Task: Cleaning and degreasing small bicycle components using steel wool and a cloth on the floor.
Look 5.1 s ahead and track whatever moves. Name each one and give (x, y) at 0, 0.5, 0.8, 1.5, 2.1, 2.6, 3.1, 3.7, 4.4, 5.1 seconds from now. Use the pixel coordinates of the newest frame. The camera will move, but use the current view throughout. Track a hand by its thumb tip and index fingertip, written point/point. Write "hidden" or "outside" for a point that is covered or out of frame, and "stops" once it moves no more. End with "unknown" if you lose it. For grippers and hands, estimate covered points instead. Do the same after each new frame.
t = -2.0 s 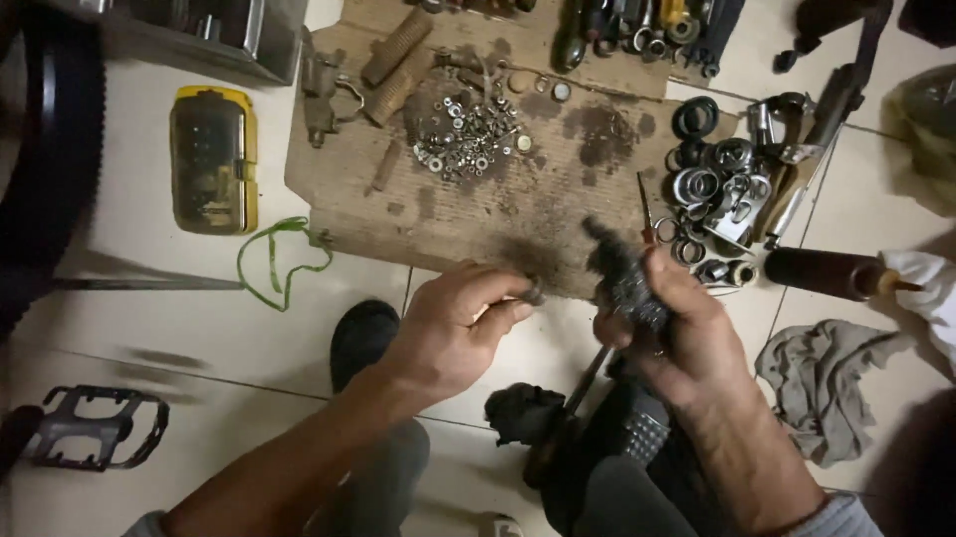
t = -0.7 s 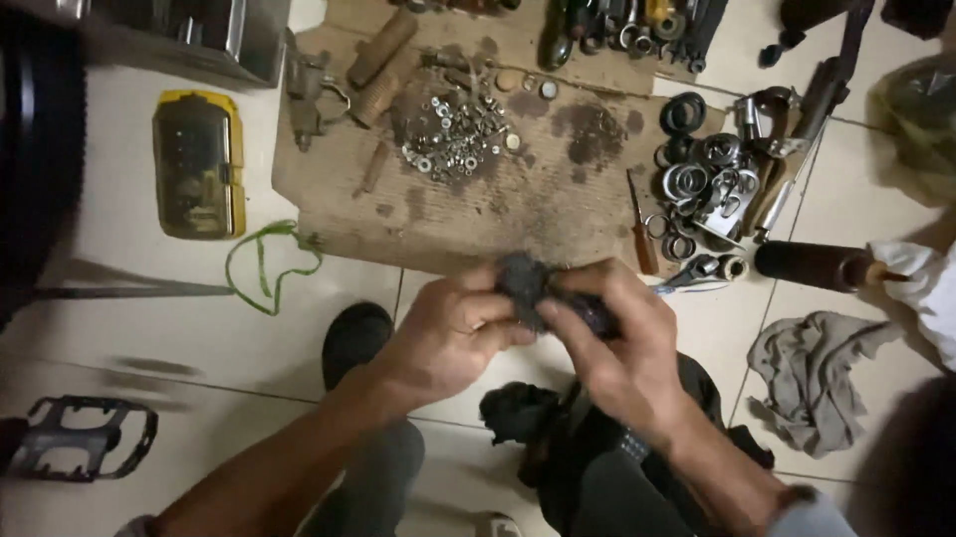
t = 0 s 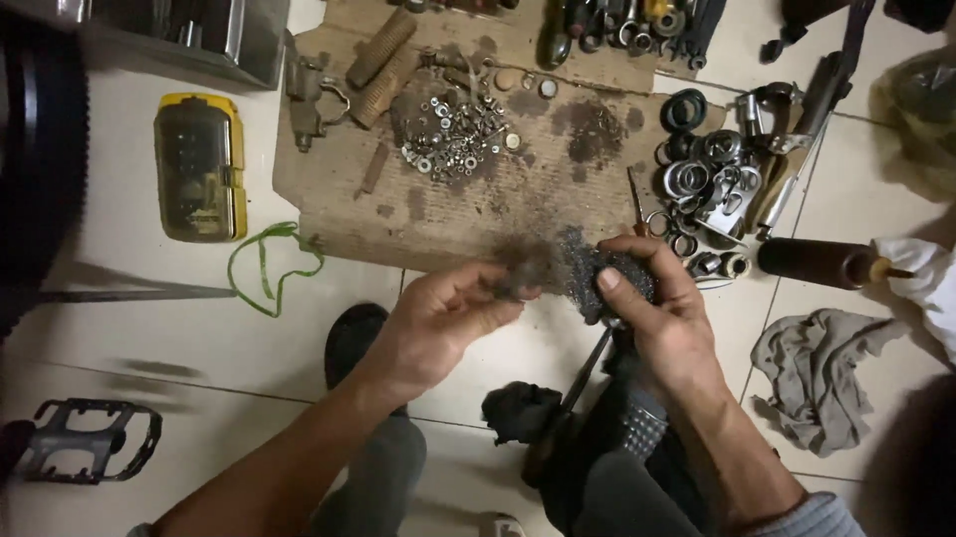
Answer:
steel wool pad: (602, 277) (585, 279) (548, 298) (620, 285) (557, 280) (599, 290) (544, 300) (531, 347) (537, 294) (516, 299)
small metal bracket: (521, 279) (521, 277) (516, 293) (519, 272) (518, 286) (509, 270) (504, 284) (522, 291) (519, 271) (503, 265)
left hand: (514, 309)/(520, 295) (494, 275)/(515, 274) (497, 302)/(518, 294) (487, 278)/(500, 277) (498, 289)/(512, 283) (480, 272)/(501, 268) (486, 277)/(508, 281) (510, 307)/(528, 289) (506, 265)/(508, 265) (487, 251)/(489, 273)
right hand: (591, 278)/(597, 244) (575, 295)/(596, 239) (544, 300)/(548, 264) (630, 285)/(636, 255) (544, 293)/(553, 269) (598, 311)/(597, 264) (535, 327)/(534, 284) (535, 352)/(518, 312) (533, 303)/(503, 277) (523, 298)/(516, 262)

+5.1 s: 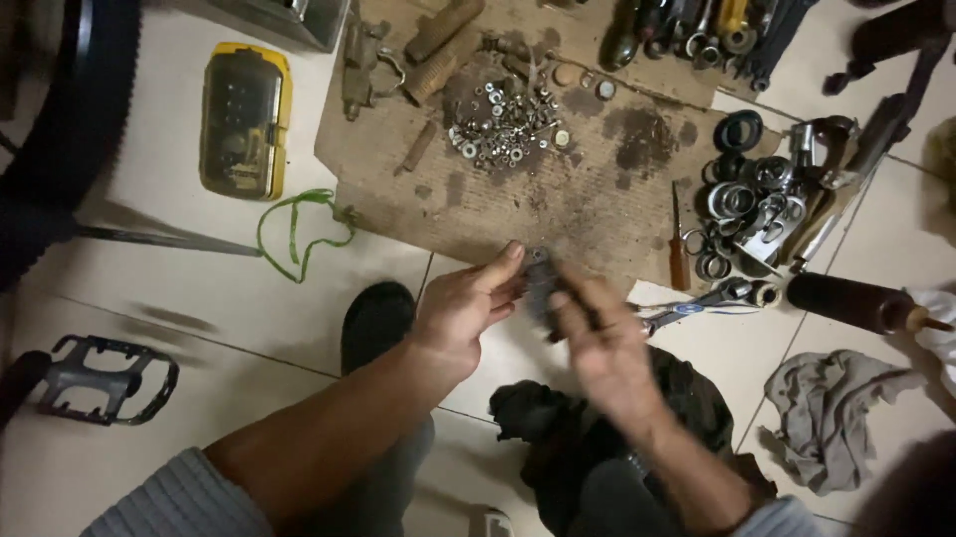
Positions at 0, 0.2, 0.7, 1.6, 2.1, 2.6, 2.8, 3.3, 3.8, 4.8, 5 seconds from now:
steel wool pad: (547, 297) (559, 288) (626, 266) (595, 293) (588, 326) (625, 281) (602, 282) (606, 297) (613, 299) (597, 300) (593, 309)
small metal bracket: (535, 261) (543, 267) (549, 276) (559, 275) (544, 250) (549, 251) (563, 261) (568, 295) (559, 262) (576, 266) (570, 267)
left hand: (525, 245)/(516, 268) (533, 254)/(526, 268) (542, 287)/(543, 264) (553, 301)/(567, 255) (554, 262)/(555, 230) (554, 257)/(555, 233) (564, 264)/(567, 239) (566, 274)/(578, 269) (548, 242)/(553, 240) (562, 284)/(581, 245) (562, 298)/(581, 259)
right hand: (555, 297)/(551, 260) (562, 299)/(555, 263) (610, 279)/(629, 215) (579, 293)/(605, 278) (574, 314)/(598, 292) (597, 282)/(619, 255) (575, 275)/(601, 251) (591, 277)/(599, 274) (605, 278)/(624, 238) (575, 314)/(591, 258) (577, 318)/(581, 275)

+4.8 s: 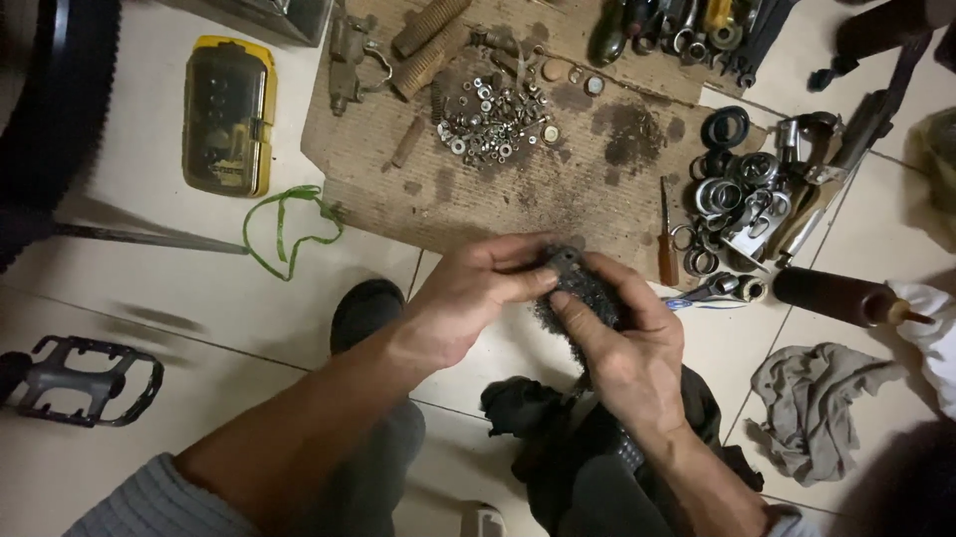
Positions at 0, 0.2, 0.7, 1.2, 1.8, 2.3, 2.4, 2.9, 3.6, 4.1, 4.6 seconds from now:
steel wool pad: (583, 300) (578, 309) (590, 340) (561, 338) (587, 309) (601, 310) (568, 300) (590, 308) (615, 291) (584, 301) (582, 294)
small metal bracket: (562, 265) (556, 267) (556, 276) (544, 277) (547, 269) (549, 270) (542, 270) (545, 263) (544, 272) (538, 280) (539, 289)
left hand: (548, 284)/(567, 245) (548, 297)/(567, 259) (547, 302)/(563, 256) (542, 293)/(547, 267) (530, 277)/(544, 240) (522, 269)/(537, 245) (526, 266)/(541, 246) (536, 274)/(546, 252) (542, 286)/(547, 241) (536, 279)/(534, 237) (538, 296)/(529, 267)
right hand: (561, 313)/(577, 258) (563, 318)/(567, 275) (590, 313)/(571, 282) (554, 306)/(543, 283) (566, 308)/(573, 276) (584, 303)/(581, 280) (563, 306)/(553, 285) (564, 299)/(568, 281) (598, 283)/(602, 272) (551, 291)/(558, 284) (554, 290)/(559, 284)

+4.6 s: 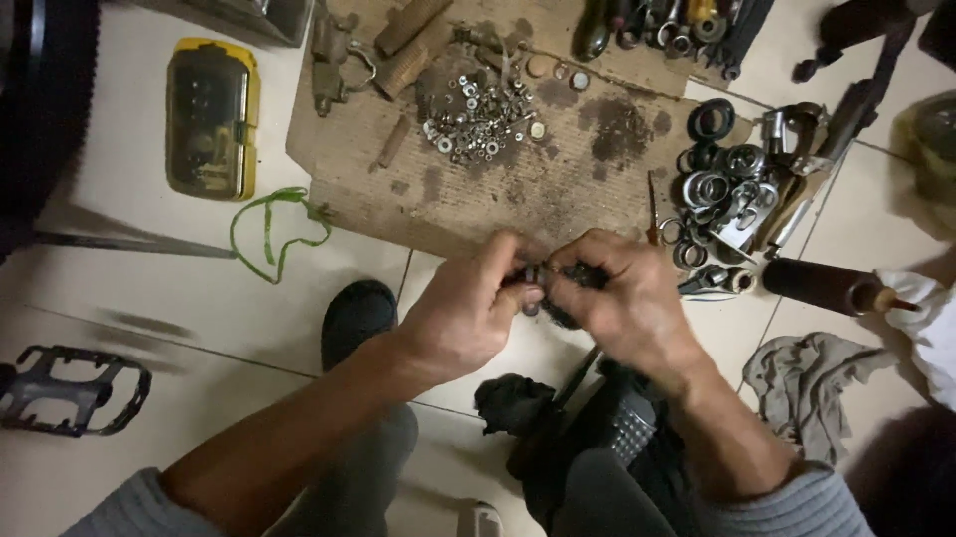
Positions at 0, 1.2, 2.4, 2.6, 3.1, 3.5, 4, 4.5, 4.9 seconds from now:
steel wool pad: (575, 289) (565, 307) (565, 302) (571, 298) (576, 320) (556, 323) (577, 299) (617, 274) (574, 305)
small metal bracket: (532, 285) (528, 305) (540, 271) (537, 285) (536, 277) (538, 276) (546, 271) (543, 251) (545, 258)
left hand: (531, 292)/(521, 263) (535, 283)/(537, 278) (540, 264)/(550, 245) (526, 271)/(527, 268) (514, 284)/(509, 274) (531, 294)/(542, 274) (544, 288)/(548, 273) (542, 265)/(541, 267) (549, 268)/(547, 263)
right hand: (547, 286)/(552, 280) (556, 289)/(554, 289) (537, 295)/(546, 277) (548, 305)/(551, 295) (557, 296)/(563, 289) (536, 291)/(543, 289) (550, 287)/(560, 283) (597, 255)/(617, 234) (539, 301)/(553, 266)

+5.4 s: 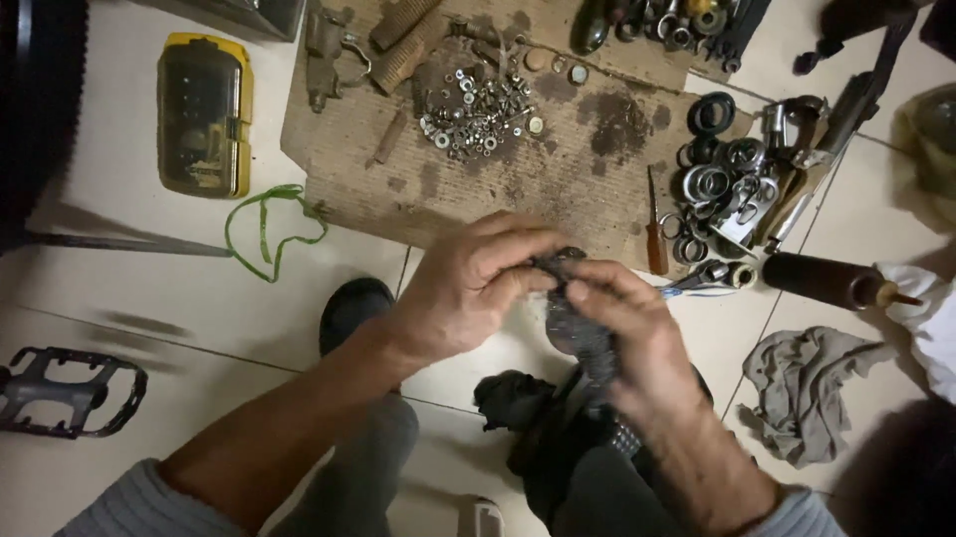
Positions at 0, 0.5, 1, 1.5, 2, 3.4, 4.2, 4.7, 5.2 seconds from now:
steel wool pad: (580, 327) (592, 298) (597, 295) (584, 300) (607, 287) (585, 303) (592, 298) (579, 293) (634, 286)
small metal bracket: (557, 264) (524, 241) (543, 268) (532, 263) (536, 264) (542, 270) (533, 264) (532, 270) (492, 243)
left hand: (549, 266)/(567, 230) (521, 242)/(527, 242) (547, 275)/(547, 277) (526, 243)/(543, 251) (527, 254)/(534, 248) (532, 267)/(539, 273) (518, 266)/(527, 275) (524, 266)/(535, 272) (483, 238)/(487, 242)
right hand: (577, 297)/(568, 278) (548, 293)/(564, 262) (562, 267)/(571, 262) (545, 289)/(552, 272) (565, 275)/(575, 262) (569, 265)/(570, 248) (554, 299)/(568, 264) (555, 282)/(567, 270) (591, 265)/(608, 244)

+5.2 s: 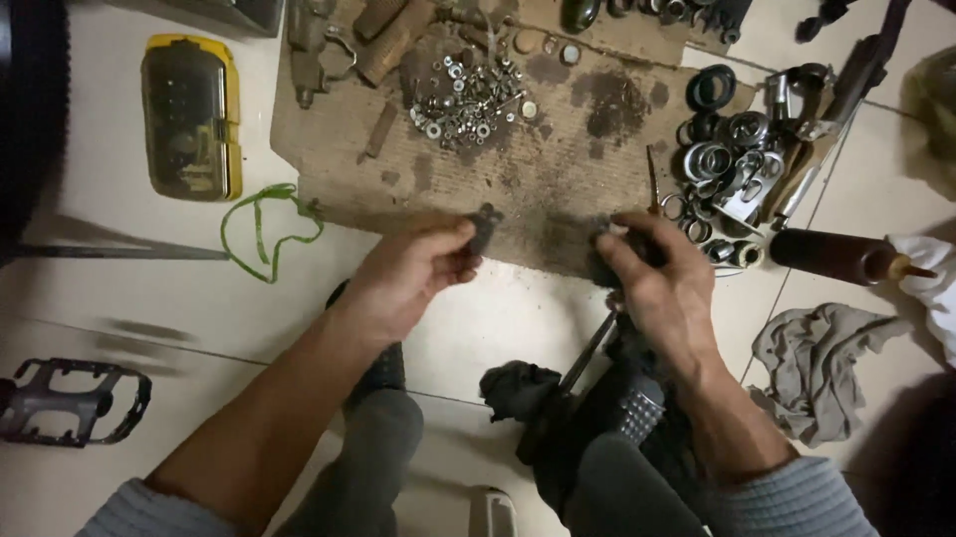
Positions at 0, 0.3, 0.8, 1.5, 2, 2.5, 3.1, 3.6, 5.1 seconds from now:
steel wool pad: (615, 257) (530, 346) (536, 353) stops
small metal bracket: (482, 228) (455, 216) (508, 235) (518, 238) (522, 245) (556, 264) (578, 256) (587, 271) (580, 266)
small black cloth: (518, 389) (518, 389) (518, 389) (518, 389) (490, 426) (573, 353) (632, 319) (605, 307) (599, 303)
left hand: (473, 224)/(478, 228) (463, 221)/(462, 204) (492, 223)/(504, 228) (503, 229)/(505, 241) (507, 249)/(519, 246) (551, 272)/(554, 259) (553, 264)/(573, 256) (572, 298)/(591, 279) (559, 296)/(582, 258)
right hand: (582, 245)/(599, 223) (517, 353)/(519, 327) (571, 342)/(585, 321) (561, 382)/(566, 375) (532, 430)/(529, 419) (643, 368)/(619, 328) (680, 323)/(681, 296) (579, 351)/(580, 288) (602, 307)/(611, 271)

